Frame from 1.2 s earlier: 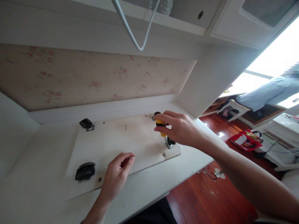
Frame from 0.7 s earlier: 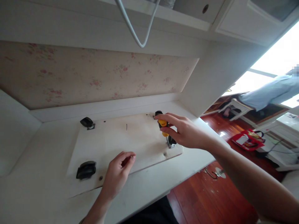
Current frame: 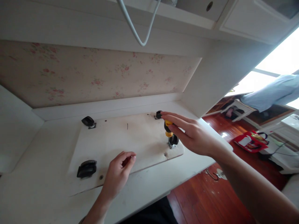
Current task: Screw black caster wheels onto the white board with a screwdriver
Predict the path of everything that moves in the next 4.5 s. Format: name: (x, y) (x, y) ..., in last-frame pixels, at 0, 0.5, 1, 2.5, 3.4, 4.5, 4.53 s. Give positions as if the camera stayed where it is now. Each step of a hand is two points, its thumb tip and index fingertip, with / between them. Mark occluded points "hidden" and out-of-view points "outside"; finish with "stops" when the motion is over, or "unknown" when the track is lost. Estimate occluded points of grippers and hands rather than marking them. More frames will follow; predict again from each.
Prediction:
yellow and black screwdriver: (168, 131) (172, 131) (172, 132) (175, 133) (172, 134) (179, 134) (179, 134)
right hand: (171, 127)/(160, 118) (168, 127)/(168, 122) (172, 131)/(166, 123) (169, 121)/(179, 124) (168, 122)/(179, 124) (174, 122)/(176, 116) (174, 123)/(176, 116)

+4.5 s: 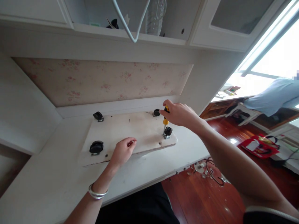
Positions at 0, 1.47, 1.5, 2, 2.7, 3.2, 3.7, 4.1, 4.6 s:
yellow and black screwdriver: (166, 119) hidden hidden hidden (157, 116) (160, 117) (160, 117) (158, 119) (161, 117)
left hand: (136, 141)/(138, 142) (62, 151)/(67, 151) (63, 149)/(69, 149) (84, 140)/(88, 140) (86, 140)/(90, 141) (85, 138)/(86, 140) (84, 138)/(85, 140) (81, 138)/(83, 138) (75, 140)/(76, 140)

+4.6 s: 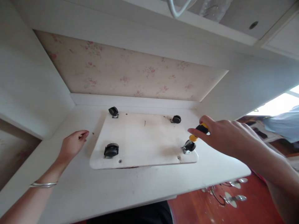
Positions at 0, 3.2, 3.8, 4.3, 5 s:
yellow and black screwdriver: (196, 134) (189, 165) (233, 181) (237, 179) (252, 162)
small dark screw: hidden (151, 141) (180, 141) (202, 145) (211, 134)
left hand: (87, 134)/(88, 133) (145, 148)/(147, 141) (159, 158)/(157, 149) (154, 157)/(154, 151) (156, 162)/(155, 159)
right hand: (193, 131)/(203, 129) (196, 178)/(201, 164) (251, 190)/(254, 186) (249, 187)/(257, 189) (270, 168)/(279, 172)

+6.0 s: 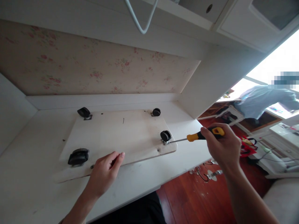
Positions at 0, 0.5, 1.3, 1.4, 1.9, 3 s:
yellow and black screwdriver: (196, 136) (182, 131) (180, 129) (179, 128) (182, 131) (182, 132)
right hand: (203, 127)/(208, 129) (184, 127)/(184, 120) (180, 123)/(184, 119) (179, 125)/(182, 119) (183, 126)/(186, 122) (182, 126)/(191, 125)

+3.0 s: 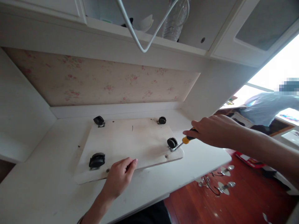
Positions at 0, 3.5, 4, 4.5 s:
left hand: (135, 162)/(130, 173) (76, 149)/(78, 148) (80, 145)/(81, 147) (80, 143)/(77, 142)

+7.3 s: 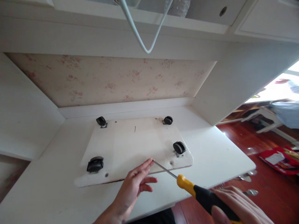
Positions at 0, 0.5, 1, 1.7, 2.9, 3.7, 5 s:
yellow and black screwdriver: hidden hidden hidden (224, 160) (232, 142) (225, 138) (204, 138)
small dark screw: (153, 161) (156, 163) (170, 154) (189, 142) (215, 152) (218, 150) (198, 155)
left hand: (150, 167)/(153, 159) (155, 171)/(156, 162) (163, 183)/(166, 179) (161, 189)/(166, 186) (155, 163)/(152, 161) (153, 161)/(149, 159) (152, 169)/(153, 166)

